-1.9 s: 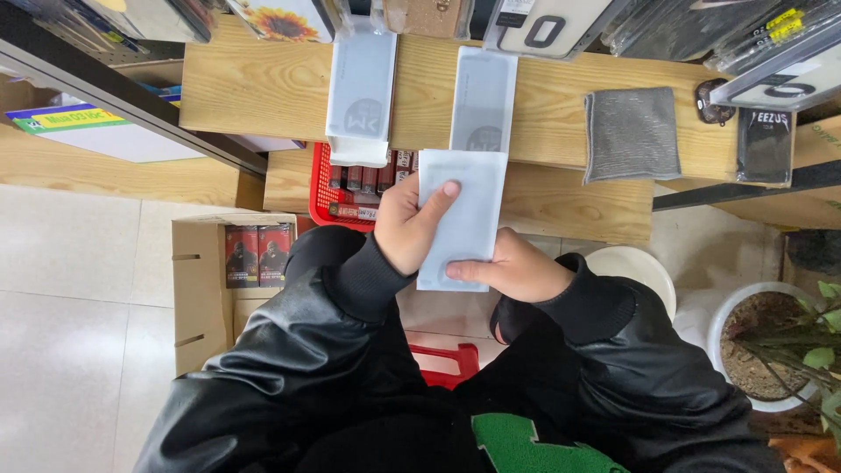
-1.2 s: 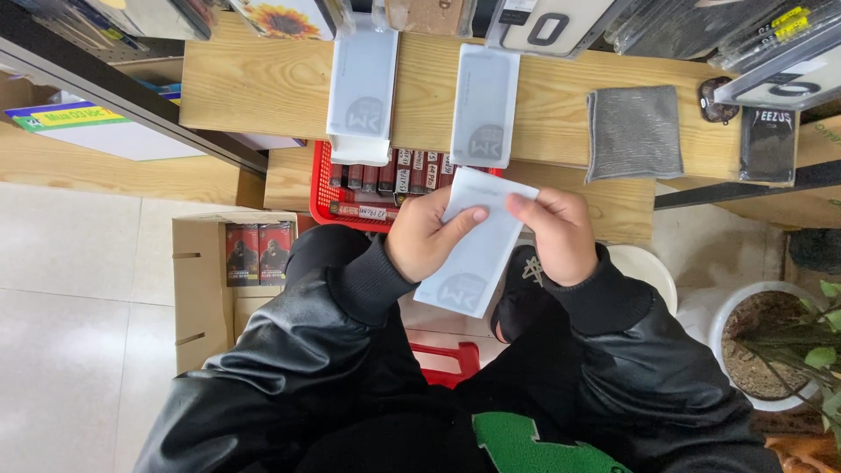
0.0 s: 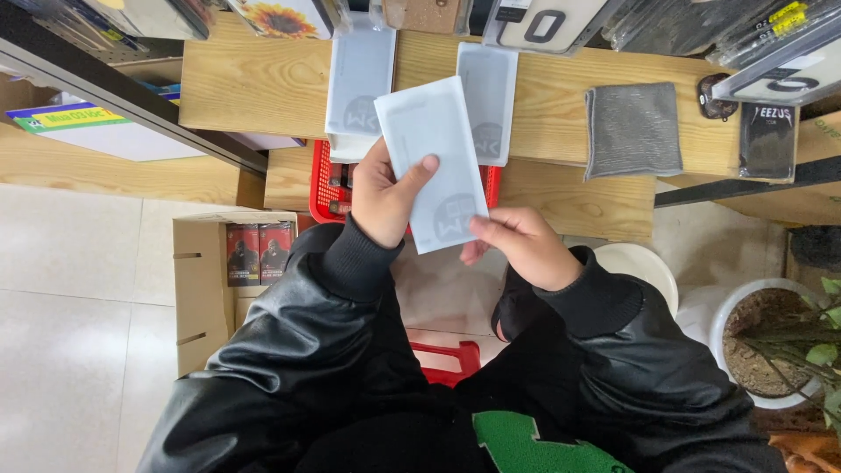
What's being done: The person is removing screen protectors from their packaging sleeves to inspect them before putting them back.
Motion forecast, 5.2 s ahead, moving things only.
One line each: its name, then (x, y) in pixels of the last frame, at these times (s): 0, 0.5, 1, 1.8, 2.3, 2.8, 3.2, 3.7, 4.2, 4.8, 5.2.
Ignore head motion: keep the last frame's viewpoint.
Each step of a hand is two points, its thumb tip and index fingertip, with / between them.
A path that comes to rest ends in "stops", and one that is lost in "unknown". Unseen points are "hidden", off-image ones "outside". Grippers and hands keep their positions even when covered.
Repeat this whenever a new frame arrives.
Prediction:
white protector sleeve with round logo: (432, 164) (453, 175) (485, 217) (360, 83) stops
white protector sleeve with round logo: (489, 104) (489, 104) (489, 104) (489, 104) (489, 104) (489, 104) (489, 104) (489, 104) (487, 98) (493, 103) (489, 150)
left hand: (437, 149)/(426, 145) (460, 178)/(448, 171) (488, 227)/(479, 210) (328, 87)/(319, 44) (357, 90)/(350, 67) (392, 94)/(350, 64) (392, 95)/(347, 67) (397, 100)/(349, 55) (481, 127)/(462, 90) (474, 134)/(456, 116) (469, 124)/(456, 115)
right hand: (470, 220)/(465, 252) (477, 211)/(476, 207) (523, 185)/(530, 176) (511, 183)/(506, 181) (493, 201)/(486, 195) (484, 215)/(478, 204) (482, 220)/(477, 206) (491, 197)/(486, 187) (478, 123)/(513, 99) (515, 129)/(530, 115) (517, 182)/(513, 177)

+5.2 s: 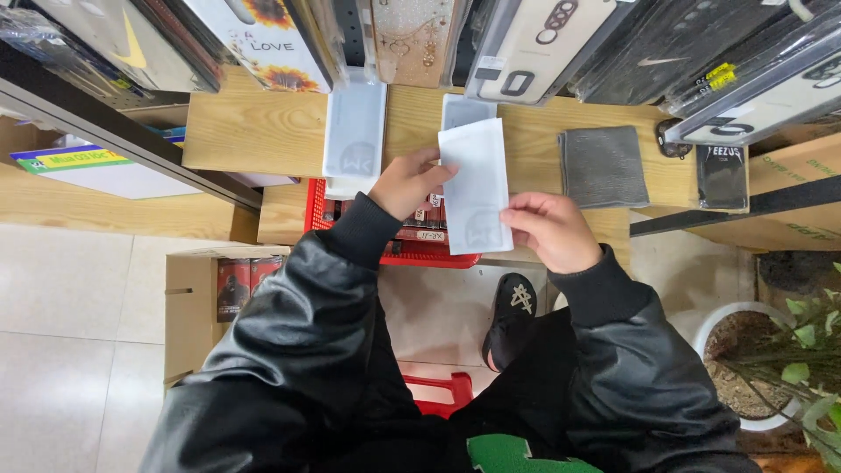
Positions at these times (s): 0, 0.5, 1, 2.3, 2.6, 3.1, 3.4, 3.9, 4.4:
white protector sleeve with round logo: (474, 187) (476, 183) (469, 203) (475, 203) (476, 198) (479, 198) (462, 197) (505, 272) (514, 286)
black glass screen protector with winged emblem: hidden hidden hidden hidden hidden (487, 137) (466, 126) (527, 223) (535, 221)
left hand: (456, 164)/(444, 155) (472, 162)/(476, 182) (453, 169)/(498, 180) (456, 177)/(505, 183) (450, 173)/(501, 182) (455, 181)/(506, 188) (446, 172)/(487, 173) (512, 254)/(539, 260) (514, 270)/(551, 263)
right hand: (501, 214)/(496, 209) (482, 224)/(473, 218) (448, 264)/(450, 278) (448, 257)/(442, 269) (449, 254)/(439, 258) (460, 250)/(450, 243) (475, 243)/(462, 234) (539, 215)/(538, 221) (568, 201)/(517, 172)

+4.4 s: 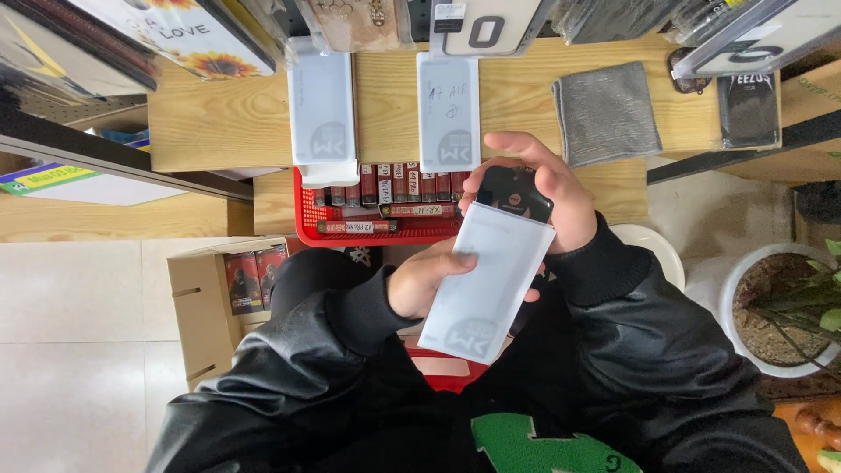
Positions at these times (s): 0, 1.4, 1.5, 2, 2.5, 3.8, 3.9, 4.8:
white protector sleeve with round logo: (485, 282) (472, 282) (467, 278) (457, 258) (434, 242) (398, 216) (413, 225) (395, 215)
black glass screen protector with winged emblem: (511, 200) (500, 225) (489, 235) (463, 256) (440, 238) (401, 213) (418, 226) (397, 213)
left hand: (487, 263)/(536, 244) (455, 239)/(525, 240) (451, 234)/(519, 239) (426, 211)/(498, 224) (395, 193)/(469, 203) (358, 173)/(425, 167) (378, 184)/(442, 187) (344, 173)/(421, 166)
right hand: (545, 174)/(488, 144) (573, 130)/(499, 138) (553, 139)/(485, 148) (526, 162)/(472, 149) (476, 229)/(462, 150) (442, 301)/(401, 236) (458, 253)/(435, 176) (419, 345)/(373, 289)

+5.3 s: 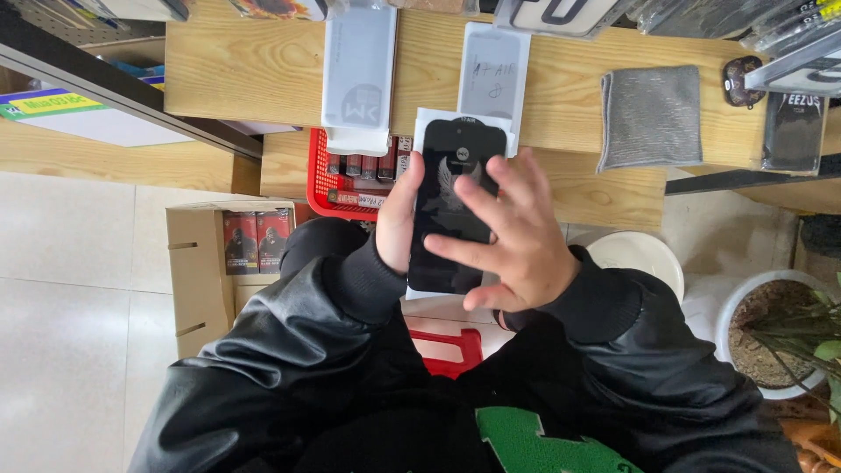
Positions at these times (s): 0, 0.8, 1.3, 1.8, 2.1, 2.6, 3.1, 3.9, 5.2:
white protector sleeve with round logo: (453, 205) (460, 209) (460, 214) (463, 226) (449, 196) (452, 205) (467, 230) (472, 238) (450, 200)
black glass screen protector with winged emblem: (456, 206) (463, 212) (464, 215) (474, 230) (449, 193) (454, 199) (478, 227) (484, 236) (456, 199)
left hand: (416, 154)/(490, 151) (429, 156)/(503, 158) (428, 162)/(502, 155) (451, 175)/(516, 201) (398, 143)/(485, 155) (405, 153)/(487, 156) (449, 180)/(511, 176) (459, 201)/(526, 195) (420, 149)/(488, 154)
right hand: (471, 306)/(425, 243) (493, 282)/(471, 197) (471, 295)/(431, 221) (524, 231)/(509, 144) (445, 341)/(404, 279) (447, 325)/(402, 269) (482, 285)/(441, 213) (514, 234)/(506, 153) (509, 274)/(494, 172)

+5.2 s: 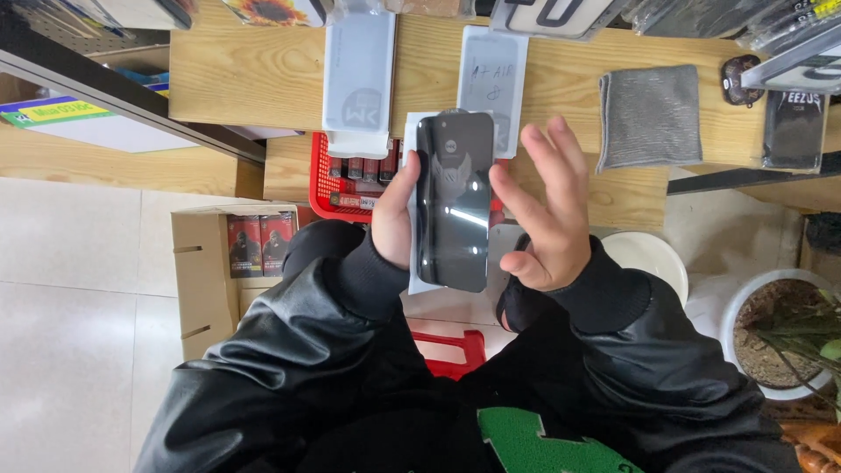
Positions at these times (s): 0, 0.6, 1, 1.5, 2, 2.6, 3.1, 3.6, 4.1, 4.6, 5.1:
white protector sleeve with round logo: (448, 201) (395, 164) (401, 167) (405, 180) (399, 179) (411, 190) (419, 195) (457, 220) (458, 215) (467, 198) (433, 173)
black glass screen protector with winged emblem: (453, 200) (400, 155) (403, 158) (413, 169) (402, 168) (429, 178) (446, 194) (478, 225) (483, 219) (492, 211) (540, 193)
left hand: (418, 151)/(484, 155) (347, 115)/(433, 104) (347, 121)/(395, 87) (354, 133)/(378, 87) (335, 129)/(373, 85) (387, 138)/(403, 94) (438, 168)/(437, 101) (500, 267)/(497, 151) (505, 262)/(483, 127) (504, 252)/(469, 127) (435, 189)/(434, 103)
right hand: (506, 273)/(490, 172) (478, 313)/(448, 223) (476, 323)/(434, 251) (481, 312)/(443, 247) (497, 304)/(464, 231) (483, 330)/(440, 264) (483, 330)/(439, 266) (526, 275)/(483, 206) (545, 221)/(514, 154) (512, 199)/(499, 133) (605, 152)/(502, 147)

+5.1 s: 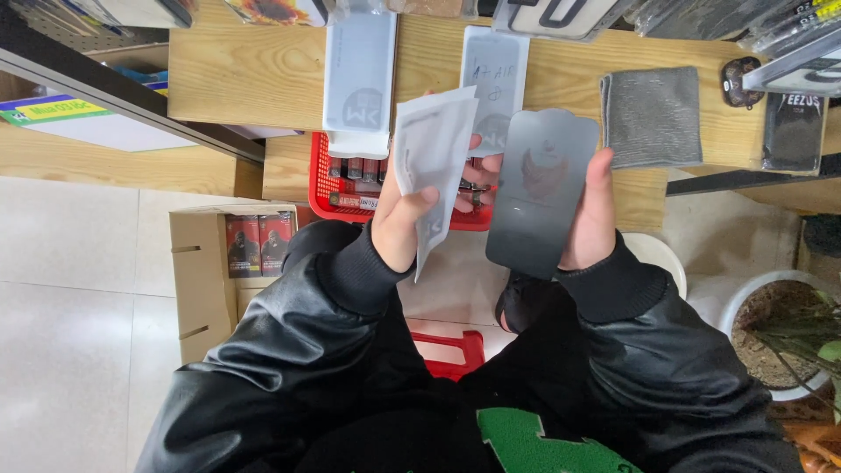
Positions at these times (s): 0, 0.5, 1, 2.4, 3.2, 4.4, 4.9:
white protector sleeve with round logo: (434, 173) (431, 172) (439, 175) (443, 171) (443, 174) (452, 173) (445, 167)
black glass screen protector with winged emblem: (541, 193) (558, 189) (562, 190) (572, 185) (558, 183) (530, 181) (530, 172)
left hand: (437, 189)/(435, 103) (434, 187)/(434, 117) (442, 190)/(446, 122) (454, 177)/(447, 114) (452, 173)/(457, 125) (428, 156)/(454, 153) (436, 145)/(436, 149)
right hand: (607, 152)/(503, 147) (636, 154)/(525, 150) (637, 153)/(536, 145) (653, 144)/(536, 128) (605, 198)/(565, 115) (494, 218)/(557, 134) (489, 211)/(548, 149)

